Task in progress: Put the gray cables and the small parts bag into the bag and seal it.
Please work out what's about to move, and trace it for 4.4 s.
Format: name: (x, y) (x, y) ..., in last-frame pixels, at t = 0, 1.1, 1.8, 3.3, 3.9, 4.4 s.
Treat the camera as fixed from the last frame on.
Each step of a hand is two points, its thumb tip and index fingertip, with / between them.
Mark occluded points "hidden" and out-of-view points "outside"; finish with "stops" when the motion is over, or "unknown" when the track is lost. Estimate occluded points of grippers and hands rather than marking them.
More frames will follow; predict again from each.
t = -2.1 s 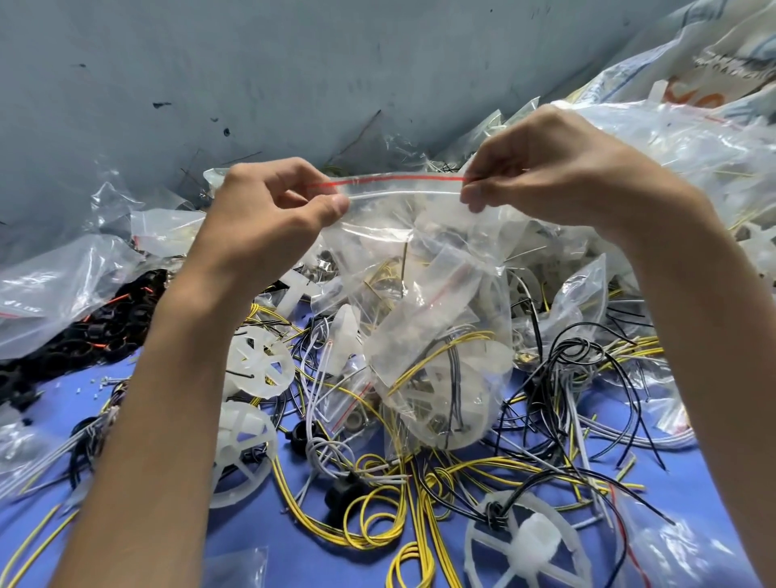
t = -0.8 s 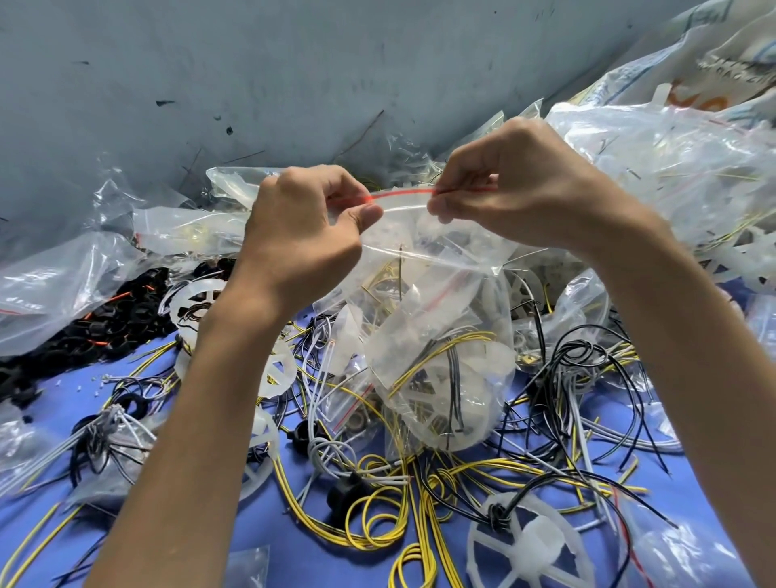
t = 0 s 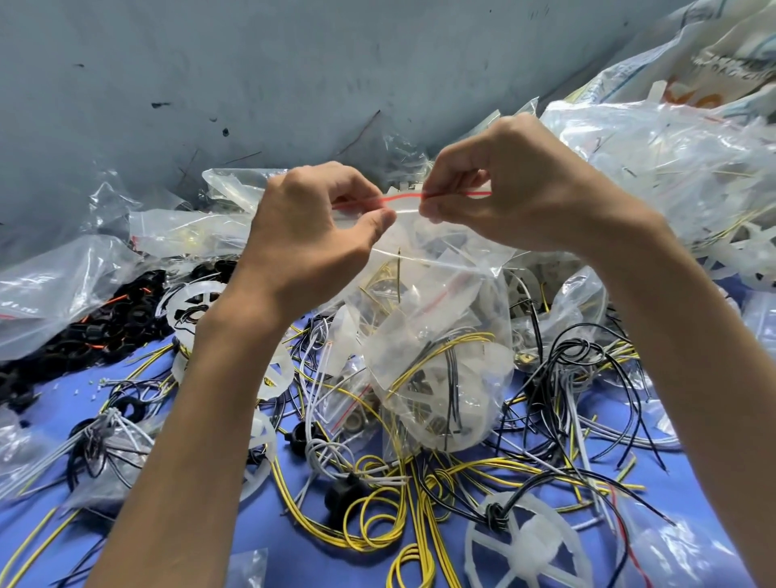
filled clear zip bag of cables and parts: (420, 320) (417, 319) (414, 316) (427, 253) (558, 215) (704, 172)
left hand: (401, 206)/(395, 200) (392, 203)/(400, 188) (351, 202)/(370, 184) (389, 180)/(364, 139) (388, 208)/(379, 181) (398, 230)/(392, 216)
right hand: (419, 208)/(416, 203) (432, 201)/(424, 196) (448, 193)/(437, 193) (450, 130)/(478, 186) unknown

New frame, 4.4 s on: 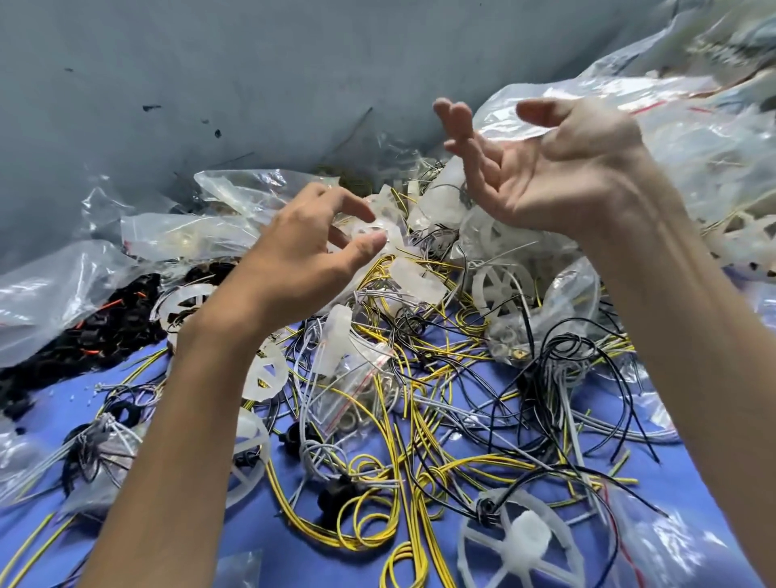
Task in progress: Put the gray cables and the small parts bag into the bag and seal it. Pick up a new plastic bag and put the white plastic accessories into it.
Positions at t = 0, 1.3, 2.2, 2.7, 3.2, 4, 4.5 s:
clear zip bag with red seal: (182, 238) (182, 238) hidden hidden (358, 257) (443, 250) (428, 232)

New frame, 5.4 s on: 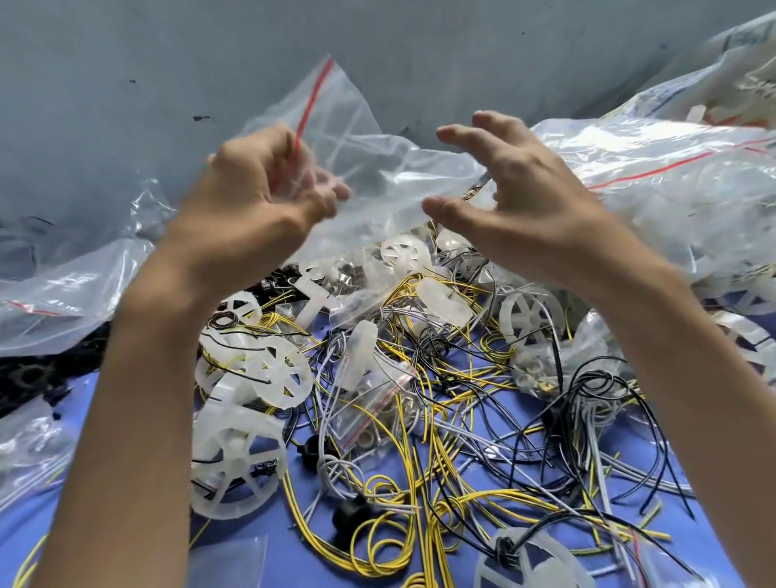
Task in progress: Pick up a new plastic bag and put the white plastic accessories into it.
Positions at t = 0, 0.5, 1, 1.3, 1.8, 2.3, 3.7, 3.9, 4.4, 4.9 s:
clear zip bag with red seal: (352, 176) (396, 277) (406, 255) (396, 244) (391, 227) (389, 251) (337, 189) (324, 177) (332, 198) (338, 197)
white T-shaped plastic piece: (359, 355) (359, 355) (359, 355) (359, 355) (359, 355) (359, 355) (359, 355) (359, 355) (358, 356) (388, 239)
left hand: (335, 199)/(315, 199) (394, 261)/(435, 277) (403, 252)/(417, 211) (398, 237)/(404, 178) (389, 212)/(396, 186) (382, 207)/(399, 209) (282, 197)/(305, 111) (270, 200)/(282, 104) (285, 225)/(293, 135) (320, 252)/(312, 142)
right hand: (421, 196)/(434, 118) (385, 218)/(385, 168) (428, 233)/(384, 184) (435, 233)/(380, 178) (429, 222)/(387, 173) (438, 230)/(405, 210) (403, 307)/(377, 264) (380, 368)/(351, 327) (384, 356)/(348, 353) (421, 233)/(415, 195)

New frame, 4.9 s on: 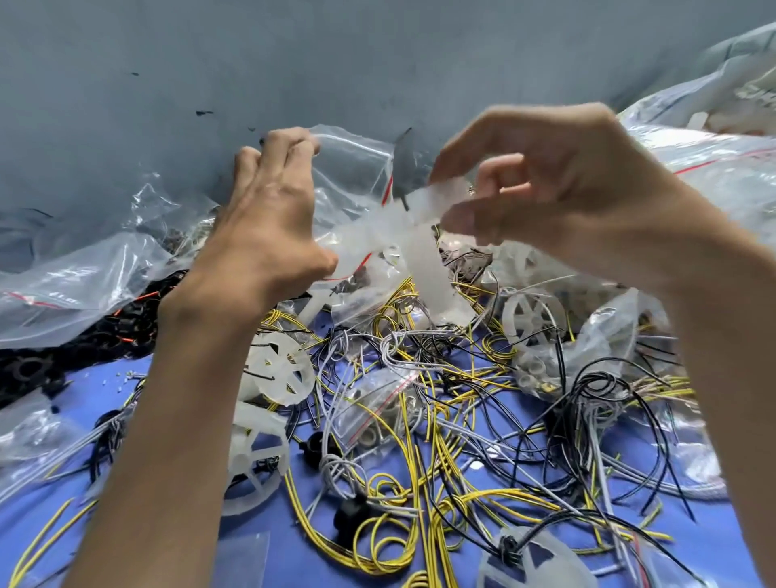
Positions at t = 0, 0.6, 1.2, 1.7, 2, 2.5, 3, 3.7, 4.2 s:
clear zip bag with red seal: (346, 194) (409, 230) (383, 216) (376, 241) (373, 243) (361, 246) (366, 283) (366, 293) (371, 299)
white T-shaped plastic piece: (400, 236) (417, 242) (390, 258) (375, 275) (372, 281) hidden hidden hidden hidden
white plastic spoked wheel: (280, 369) (280, 369) (280, 369) (280, 369) (280, 369) (280, 369) (280, 369) (285, 374) (285, 301)
left hand: (326, 249)/(321, 139) (398, 292)/(405, 151) (339, 227)/(381, 110) (311, 214)/(385, 144) (307, 202)/(378, 150) (321, 171)/(367, 157) (302, 233)/(294, 227) (274, 362)/(287, 345) (302, 263)/(311, 259)
right hand: (435, 230)/(430, 192) (403, 215)/(406, 185) (384, 233)/(383, 227) (393, 290)/(379, 250) (401, 274)/(393, 259) (389, 294)/(401, 278) (403, 275)/(423, 268) (396, 283)/(413, 276) (387, 286)/(404, 280)

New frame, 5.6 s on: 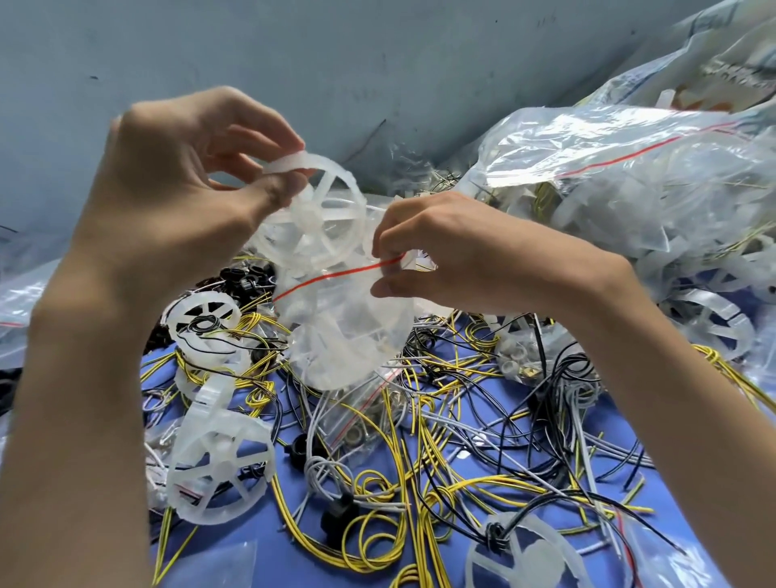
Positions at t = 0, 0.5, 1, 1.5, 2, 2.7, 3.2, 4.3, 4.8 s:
clear zip bag with red seal: (346, 309) (344, 310) (342, 306) (348, 298) (349, 285) stops
white plastic spoked wheel: (309, 212) (311, 210) (334, 268) (349, 322) stops
left hand: (324, 173)/(309, 139) (330, 158)/(317, 131) (350, 255)/(360, 228) (376, 227)/(342, 243) (346, 250)/(337, 265) (353, 182)/(329, 246) (336, 191)/(319, 252) (336, 195)/(319, 256) (340, 199)/(323, 259)
right hand: (362, 286)/(383, 282) (361, 295)/(365, 294) (362, 292)/(368, 288) (372, 265)/(386, 269) (374, 238)/(386, 213) (364, 253)/(370, 187) (391, 280)/(415, 254) (388, 435)/(400, 433) unknown

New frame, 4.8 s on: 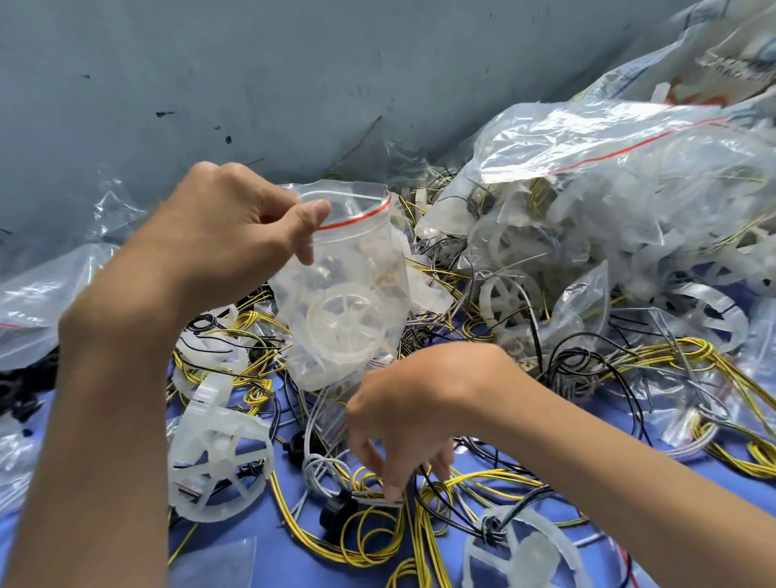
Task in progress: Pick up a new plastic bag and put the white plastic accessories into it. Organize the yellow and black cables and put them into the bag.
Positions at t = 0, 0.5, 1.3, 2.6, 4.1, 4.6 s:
clear zip bag with red seal: (342, 287) (342, 289) (341, 289) (341, 299) (351, 342) (352, 323)
white plastic spoked wheel: (344, 323) (345, 324) (344, 325) (350, 328) (359, 348) (358, 343)
knotted yellow cable bundle: (361, 538) (361, 540) (363, 531) (489, 253) (479, 171) hidden
left hand: (334, 196)/(318, 257) (335, 199)/(312, 261) (331, 195)/(312, 257) (370, 182)/(364, 216) (441, 251)/(448, 268) (449, 211)/(444, 202)

